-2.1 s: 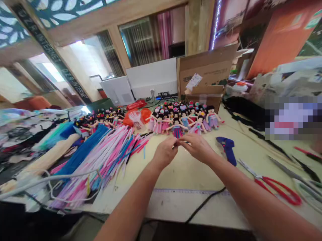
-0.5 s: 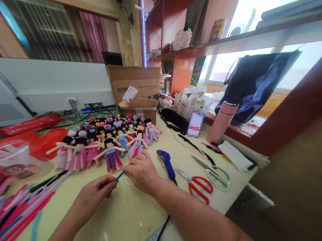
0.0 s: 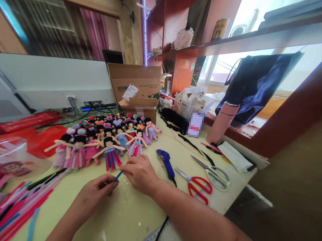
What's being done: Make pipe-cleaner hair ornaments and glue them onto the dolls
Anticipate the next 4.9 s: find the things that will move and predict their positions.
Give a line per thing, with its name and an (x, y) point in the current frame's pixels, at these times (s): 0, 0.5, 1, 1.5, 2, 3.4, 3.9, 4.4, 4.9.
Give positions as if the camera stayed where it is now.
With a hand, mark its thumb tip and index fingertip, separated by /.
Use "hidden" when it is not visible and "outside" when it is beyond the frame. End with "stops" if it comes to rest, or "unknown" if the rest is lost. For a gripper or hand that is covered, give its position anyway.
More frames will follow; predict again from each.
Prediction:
left hand: (120, 182)/(117, 187) (119, 180)/(116, 184) (119, 180)/(116, 183) (118, 180)/(116, 182) (121, 183)/(114, 191) (120, 188)/(122, 184) (102, 173)/(99, 182) (119, 189)/(116, 191) (118, 183)/(114, 185)

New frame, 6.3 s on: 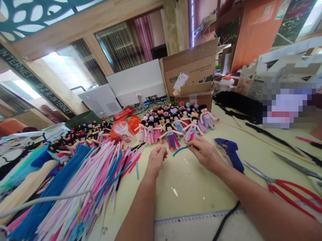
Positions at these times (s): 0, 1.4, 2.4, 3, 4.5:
left hand: (166, 147)/(168, 153) (183, 155)/(179, 156) (183, 154)/(177, 154) (183, 153)/(178, 154) (184, 159)/(182, 157)
right hand: (189, 146)/(186, 149) (188, 149)/(185, 150) (182, 155)/(181, 151) (180, 157)/(180, 152) (185, 156)/(179, 146)

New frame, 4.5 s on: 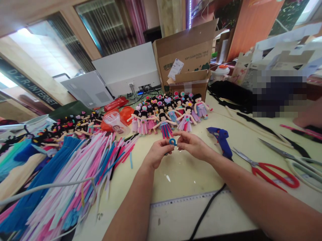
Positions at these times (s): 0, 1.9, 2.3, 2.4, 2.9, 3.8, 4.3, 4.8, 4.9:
blue pipe cleaner: (172, 142) (171, 139) (171, 139) (169, 140) (169, 139) (172, 141) (175, 142) (179, 141) (178, 141)
left hand: (176, 148)/(174, 146) (176, 143)/(172, 145) (175, 143)/(173, 143) (174, 143)/(172, 143) (173, 142)/(171, 141) (176, 144)/(176, 145) (176, 144)/(178, 145) (178, 146)/(182, 142) (178, 146)/(181, 142)

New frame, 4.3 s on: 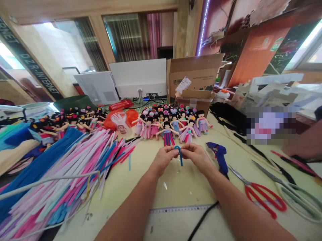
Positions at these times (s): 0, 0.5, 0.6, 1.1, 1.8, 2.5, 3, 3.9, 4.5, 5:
blue pipe cleaner: (178, 150) (181, 150) (181, 149) (181, 156) (180, 154) (176, 148) (175, 148) (177, 149) (169, 144) (170, 145)
white-handled scissors: (285, 187) (285, 187) (285, 187) (285, 187) (285, 187) (285, 187) (285, 187) (256, 210) (176, 171) (173, 165)
left hand: (179, 152)/(180, 153) (181, 154)/(184, 151) (181, 154)/(183, 151) (181, 154)/(180, 156) (181, 157)/(180, 158) (177, 150)/(174, 150) (176, 149)/(173, 149) (175, 149)/(174, 150) (168, 145)/(168, 146) (169, 145)/(168, 146)
right hand: (179, 150)/(182, 151) (181, 148)/(183, 147) (181, 148)/(184, 146) (180, 155)/(180, 147) (181, 155)/(180, 147) (195, 155)/(193, 153) (275, 192)/(272, 187) (248, 209)/(229, 183) (173, 164)/(169, 168) (168, 156)/(166, 160)

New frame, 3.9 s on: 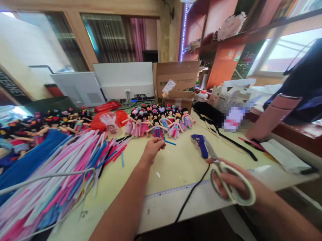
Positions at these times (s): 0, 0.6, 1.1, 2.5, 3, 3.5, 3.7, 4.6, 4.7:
blue pipe cleaner: (166, 141) (159, 138) (160, 139) (160, 138) (160, 139) (161, 140) stops
white-handled scissors: (224, 174) (166, 157) (164, 153) (164, 154) (164, 153) (166, 154) (168, 157) (243, 168) (255, 164)
short blue pipe-cleaner offcut: hidden hidden hidden hidden hidden hidden (167, 145) (170, 153) (170, 153)
left hand: (164, 141)/(163, 142) (158, 138)/(158, 140) (159, 139)/(158, 140) (159, 139)/(158, 139) (159, 139)/(158, 139) (160, 139)/(160, 140) (161, 142)/(161, 142) (163, 140)/(161, 142) (163, 140)/(160, 141)
right hand: (218, 173)/(207, 161) (164, 151)/(160, 157) (159, 146)/(157, 151) (159, 146)/(157, 151) (159, 146)/(158, 151) (160, 146)/(159, 150) (163, 146)/(160, 152) (228, 175)/(225, 170) (252, 166)/(252, 162)

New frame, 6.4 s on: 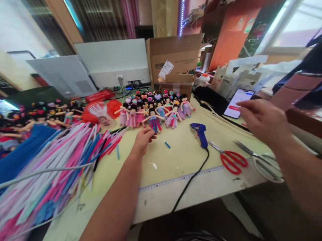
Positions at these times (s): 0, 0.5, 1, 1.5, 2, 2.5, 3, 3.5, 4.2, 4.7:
blue pipe cleaner: (154, 133) (161, 133) (163, 134) (164, 135) (162, 131) (156, 130) stops
blue hot glue gun: (200, 133) (200, 133) (200, 133) (200, 133) (200, 133) (200, 127) (179, 129) stops
left hand: (155, 132)/(154, 132) (161, 134)/(161, 136) (163, 136)/(164, 136) (165, 136)/(162, 138) (161, 132)/(159, 134) (156, 129)/(153, 131) stops
right hand: (238, 111)/(234, 107) (164, 135)/(163, 133) (165, 134)/(164, 133) (166, 133)/(163, 133) (204, 133)/(207, 137) (189, 130)/(191, 131) (169, 131)/(171, 135) stops

